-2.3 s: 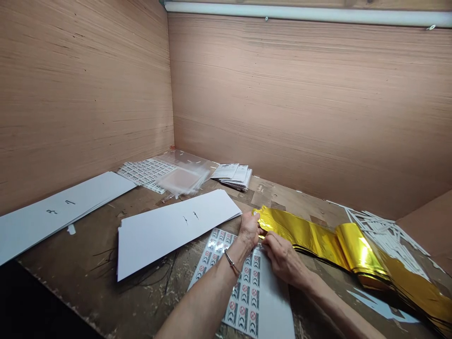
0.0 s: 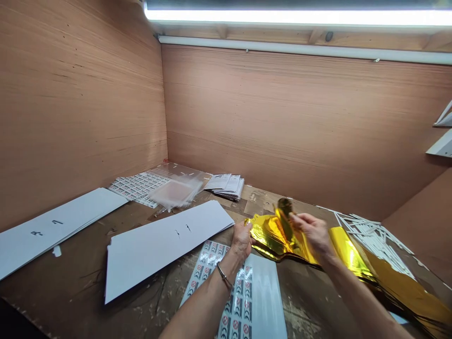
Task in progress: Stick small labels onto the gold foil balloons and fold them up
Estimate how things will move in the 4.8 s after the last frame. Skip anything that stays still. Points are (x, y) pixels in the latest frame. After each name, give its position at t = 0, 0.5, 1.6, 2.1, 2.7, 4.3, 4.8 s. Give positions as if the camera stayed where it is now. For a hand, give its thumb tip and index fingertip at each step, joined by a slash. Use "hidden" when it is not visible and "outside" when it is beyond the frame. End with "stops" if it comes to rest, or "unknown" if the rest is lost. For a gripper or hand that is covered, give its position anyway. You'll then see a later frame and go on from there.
gold foil balloon: hidden (296, 242) (296, 242) (301, 241) (301, 240) hidden (392, 287)

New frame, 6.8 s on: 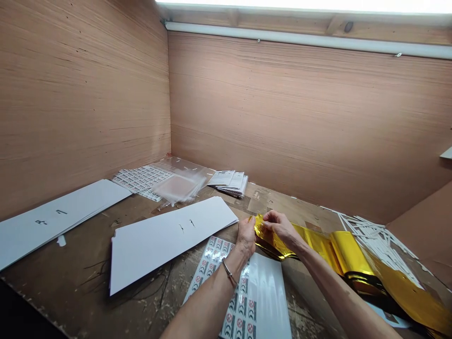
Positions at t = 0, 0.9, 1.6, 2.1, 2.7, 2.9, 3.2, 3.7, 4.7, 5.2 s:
gold foil balloon: (307, 240) (308, 242) (300, 233) (336, 254) (406, 293) stops
right hand: (264, 223)/(265, 221) (262, 234)/(260, 231) (304, 216)/(302, 219) (340, 279)/(337, 267) (259, 300)/(251, 299) (259, 302)/(255, 311) (276, 278)/(277, 282) (261, 303)/(252, 291) (270, 234)/(272, 232) (264, 221)/(265, 220)

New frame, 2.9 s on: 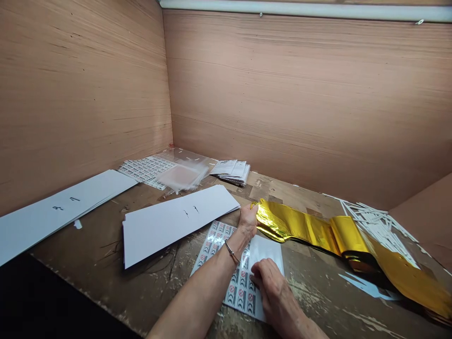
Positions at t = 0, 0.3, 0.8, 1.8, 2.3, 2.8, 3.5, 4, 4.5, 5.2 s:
gold foil balloon: (302, 225) (302, 225) (302, 225) (302, 225) (306, 223) (305, 223) (310, 227) (300, 219) (330, 235) (405, 275)
right hand: (259, 277)/(255, 284) (275, 256)/(276, 259) (261, 277)/(253, 267) (271, 218)/(273, 216) (265, 207)/(266, 205) (266, 207)/(265, 207) (274, 218)/(270, 221) (304, 203)/(300, 208) unknown

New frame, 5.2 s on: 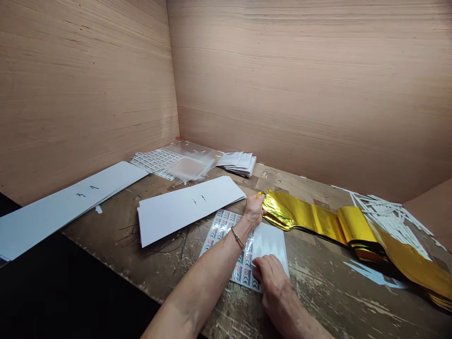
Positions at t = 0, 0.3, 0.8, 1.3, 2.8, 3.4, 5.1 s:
sheet of CE warning labels: (247, 252) (247, 252) (247, 252) (247, 252) (247, 252) (247, 252) (258, 253)
gold foil balloon: (308, 215) (308, 215) (308, 215) (308, 215) (316, 215) hidden (386, 243)
left hand: (268, 193)/(267, 196) (268, 193)/(268, 196) (268, 194)/(267, 197) (267, 192)/(268, 196) (262, 184)/(266, 192) (264, 199)/(258, 195) unknown
right hand: (260, 271)/(253, 271) (275, 272)/(277, 278) (261, 274)/(256, 281) (284, 215)/(285, 215) (288, 203)/(284, 205) (388, 245)/(382, 243) (287, 229)/(269, 215)

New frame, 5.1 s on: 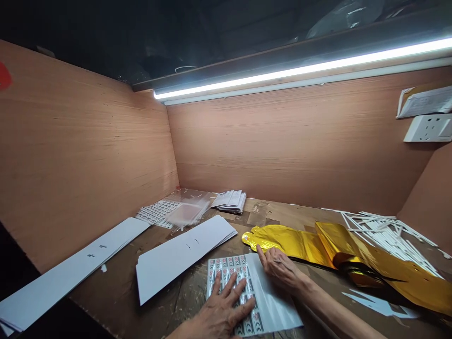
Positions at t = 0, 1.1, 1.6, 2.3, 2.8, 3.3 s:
sheet of CE warning labels: (251, 294) (256, 265) (247, 275) (242, 283) stops
right hand: (275, 262)/(257, 250) (279, 254)/(266, 244) (277, 255)/(269, 252) (260, 264)/(255, 265) (254, 262)/(252, 267) (256, 262)/(252, 266)

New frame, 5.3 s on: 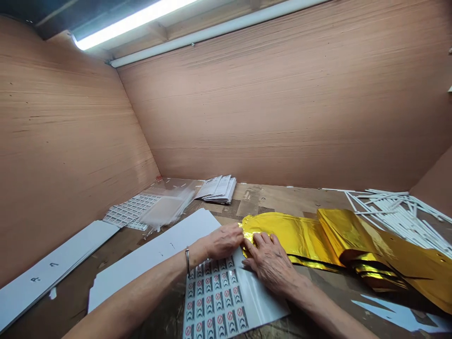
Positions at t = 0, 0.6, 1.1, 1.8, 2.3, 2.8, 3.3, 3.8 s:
gold foil balloon: (299, 234) (295, 237) (294, 238) (349, 252) (405, 266) stops
right hand: (245, 261)/(247, 246) (240, 254)/(245, 252) (241, 252)/(244, 247) unknown

